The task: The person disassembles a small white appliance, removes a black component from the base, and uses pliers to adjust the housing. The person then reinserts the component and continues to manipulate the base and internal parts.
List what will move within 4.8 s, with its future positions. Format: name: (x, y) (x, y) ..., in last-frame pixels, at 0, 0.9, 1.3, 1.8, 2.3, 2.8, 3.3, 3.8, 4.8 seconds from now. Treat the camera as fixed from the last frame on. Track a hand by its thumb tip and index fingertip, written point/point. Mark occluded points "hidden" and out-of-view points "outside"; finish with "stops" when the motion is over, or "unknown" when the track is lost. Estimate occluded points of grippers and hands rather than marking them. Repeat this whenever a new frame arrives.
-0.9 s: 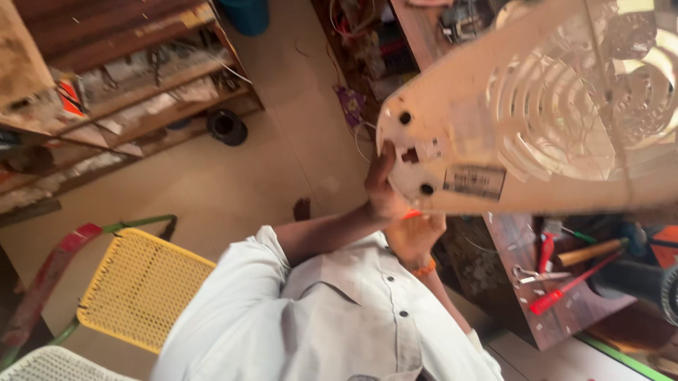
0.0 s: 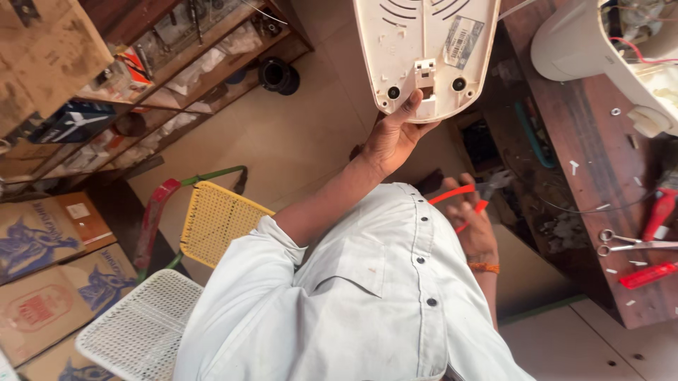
white vented appliance base plate: (429, 21) (379, 39) (394, 61) (409, 68) (426, 86) (423, 57) (437, 17) (403, 19) (456, 35)
red-handled pliers: (477, 193) (421, 163) (417, 168) (419, 169) (418, 170) (438, 154) (501, 164) (490, 182) (534, 167)
left hand: (414, 97)/(422, 80) (398, 127)/(396, 88) (399, 138)/(396, 108) (401, 137)/(402, 113) (397, 134)/(397, 102) (404, 125)/(407, 97) (370, 78)/(390, 73) (361, 87)/(385, 80) (419, 93)/(438, 100)
right hand: (463, 200)/(463, 172) (409, 180)/(407, 159) (402, 184)/(407, 166) (404, 182)/(406, 170) (402, 180)/(406, 182) (418, 171)/(420, 173) (482, 165)/(469, 154) (481, 181)/(468, 151) (542, 153)/(514, 135)

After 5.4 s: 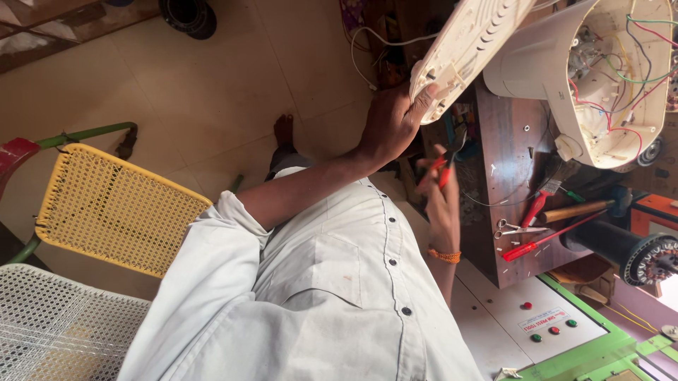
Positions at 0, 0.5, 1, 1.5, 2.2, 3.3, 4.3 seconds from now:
white vented appliance base plate: (474, 37) (468, 41) (454, 35) (479, 37) (474, 35) (468, 35) outside
red-handled pliers: (446, 164) (466, 119) (498, 160) (416, 140) (413, 141) (448, 159) (444, 138)
left hand: (435, 87)/(437, 88) (432, 91)/(430, 90) (418, 74)/(423, 82) (419, 94)/(423, 92) (414, 94)/(419, 96) (406, 77)/(405, 100) (395, 80)/(397, 75)
right hand: (431, 169)/(438, 147) (466, 140)/(493, 111) (486, 162)/(472, 144) (405, 174)/(395, 141) (400, 175)/(385, 144) (438, 170)/(448, 142) (434, 138)/(430, 116)

